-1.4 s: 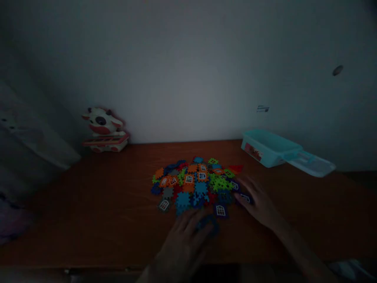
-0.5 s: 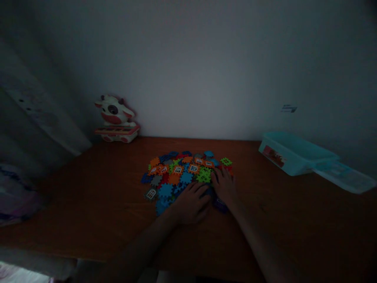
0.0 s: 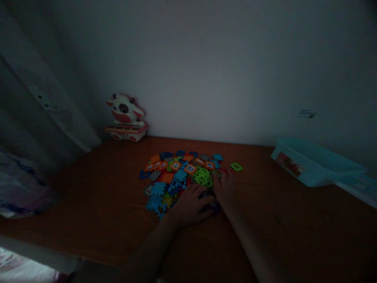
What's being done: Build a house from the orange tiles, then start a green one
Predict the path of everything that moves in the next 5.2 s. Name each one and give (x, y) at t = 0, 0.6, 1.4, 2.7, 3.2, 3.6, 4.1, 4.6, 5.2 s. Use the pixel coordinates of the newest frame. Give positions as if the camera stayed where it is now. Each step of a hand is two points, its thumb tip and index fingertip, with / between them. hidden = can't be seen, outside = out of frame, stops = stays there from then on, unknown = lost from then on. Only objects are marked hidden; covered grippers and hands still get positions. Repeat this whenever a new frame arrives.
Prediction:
orange window tile: (176, 165) (176, 165) hidden (214, 188) (218, 189) (220, 192) (224, 195) (229, 205) (232, 205)
orange window tile: (210, 165) (210, 165) (210, 165) (210, 165) (210, 165) (210, 165) (214, 172) (218, 174) (252, 183)
green window tile: (236, 167) (226, 168) (223, 173) (212, 181) stops
purple window tile: hidden (208, 207) (191, 194) stops
left hand: (212, 211)/(215, 200) (203, 201)/(205, 198) (194, 165)/(191, 158) (204, 199)/(212, 193) (215, 197)/(213, 198) (228, 212)/(231, 204) (227, 210)/(230, 205) (228, 216)/(231, 203) (232, 216)/(232, 200)
right hand: (214, 174)/(217, 170) (223, 174)/(223, 169) (223, 175)/(224, 171) (220, 188)/(218, 178) (225, 179)/(221, 172) (214, 179)/(208, 171) (217, 178)/(216, 176) (218, 177)/(218, 168) (249, 181)/(252, 186)

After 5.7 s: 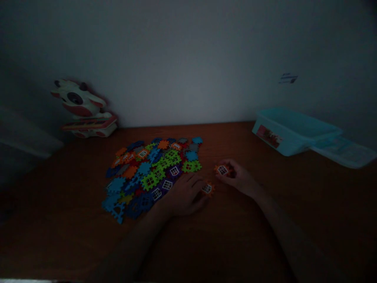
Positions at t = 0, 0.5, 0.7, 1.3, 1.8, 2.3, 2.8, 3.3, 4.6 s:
orange window tile: (208, 189) (213, 192) (212, 191) (206, 184) (206, 185) (204, 185) (201, 189) (201, 189) (197, 189)
orange window tile: (222, 170) (219, 174) (221, 175) (222, 185) (219, 185) stops
left hand: (207, 197)/(207, 188) (209, 202)/(211, 196) (208, 201)/(211, 194) (207, 196)/(208, 189) (206, 196)/(209, 188) (207, 196)/(210, 190) (207, 198)/(211, 187) (191, 179)/(188, 169) (196, 184)/(191, 172)
right hand: (217, 174)/(219, 165) (221, 172)/(219, 167) (220, 180)/(216, 169) (219, 191)/(215, 179) (215, 189)/(211, 183) (215, 188)/(209, 172) (213, 186)/(210, 177) (212, 193)/(209, 177) (212, 193)/(207, 178)

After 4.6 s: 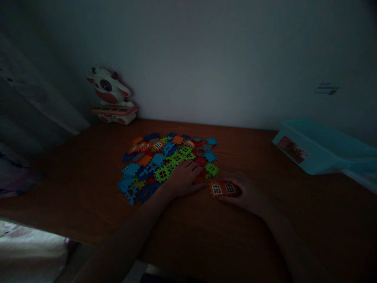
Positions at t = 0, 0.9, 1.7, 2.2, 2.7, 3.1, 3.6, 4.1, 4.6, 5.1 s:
orange window tile: (216, 189) (220, 197) stops
orange window tile: (230, 189) (230, 198) stops
green window tile: (211, 169) (223, 167) stops
green window tile: hidden hidden hidden hidden hidden hidden (209, 177) (202, 169) (215, 182) (225, 174)
red triangle tile: hidden hidden (206, 168) (213, 174) (212, 175) (215, 180) (211, 182) (213, 178) (218, 175) (214, 181)
left hand: (206, 184)/(202, 172) (206, 183)/(202, 170) (203, 180)/(198, 173) (203, 184)/(206, 180) (205, 186)/(206, 170) (206, 187)/(210, 177) (207, 189)/(205, 176) (200, 171)/(196, 170) (206, 180)/(206, 180) (209, 183)/(207, 179)
right hand: (221, 196)/(218, 181) (220, 192)/(220, 184) (221, 191)/(221, 186) (221, 190)/(221, 185) (220, 191)/(218, 179) (219, 193)/(222, 186) (217, 196)/(216, 187) (218, 190)/(217, 179) (218, 191)/(218, 174) (228, 179)/(227, 181)

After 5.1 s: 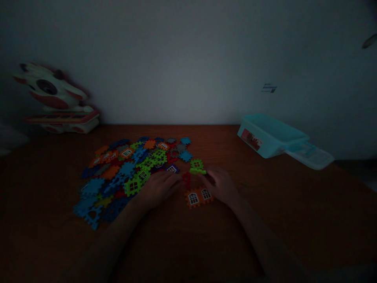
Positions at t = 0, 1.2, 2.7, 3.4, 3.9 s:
orange window tile: (193, 199) (193, 199) (191, 190) (191, 184) (191, 183)
orange window tile: (206, 194) hidden (204, 186) (205, 184) hidden
plain orange tile: hidden (188, 184) (206, 170) (196, 197) (195, 198)
left hand: (182, 184)/(181, 180) (181, 184)/(183, 184) (189, 197)/(191, 188) (185, 190)/(192, 184) (185, 190)/(191, 185)
right hand: (200, 175)/(200, 177) (191, 191)/(187, 177) (208, 163)/(207, 161) (195, 190)/(198, 190) (194, 202)/(194, 190)

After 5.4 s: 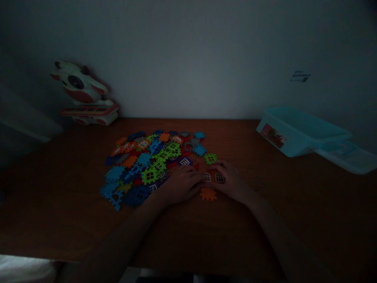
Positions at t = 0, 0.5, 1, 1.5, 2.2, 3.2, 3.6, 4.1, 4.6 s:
plain orange tile: (208, 193) (209, 192) (209, 192) (209, 192) (207, 185) (207, 185) (208, 187) (211, 190) (211, 190)
green window tile: (211, 159) (211, 159) (211, 159) (211, 159) (211, 159) (211, 159) (191, 159) (188, 161) (184, 162)
left hand: (203, 185)/(205, 181) (204, 188)/(205, 185) (204, 193)/(204, 184) (207, 195)/(206, 180) (197, 178)/(199, 170) (168, 193)/(173, 184) (156, 190)/(163, 182) (161, 168)/(164, 164) (164, 178)/(165, 177)
right hand: (206, 182)/(208, 171) (209, 180)/(208, 172) (209, 181)/(208, 171) (209, 179)/(209, 170) (211, 175)/(212, 169) (207, 173)/(207, 162) (177, 173)/(182, 166) (178, 158)/(179, 152) (179, 144)/(175, 138)

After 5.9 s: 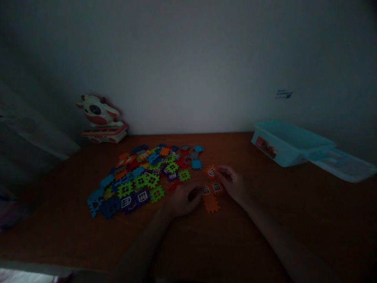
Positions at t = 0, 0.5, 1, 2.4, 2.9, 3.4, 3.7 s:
orange window tile: (211, 171) (201, 180) (197, 191) (194, 190) stops
left hand: (200, 193)/(205, 188) (200, 182)/(200, 180) (198, 189)/(199, 182) (198, 197)/(206, 193) (196, 195)/(203, 192) stops
right hand: (215, 172)/(216, 168) (209, 188)/(207, 186) (210, 205)/(206, 187) (209, 190)/(211, 183) stops

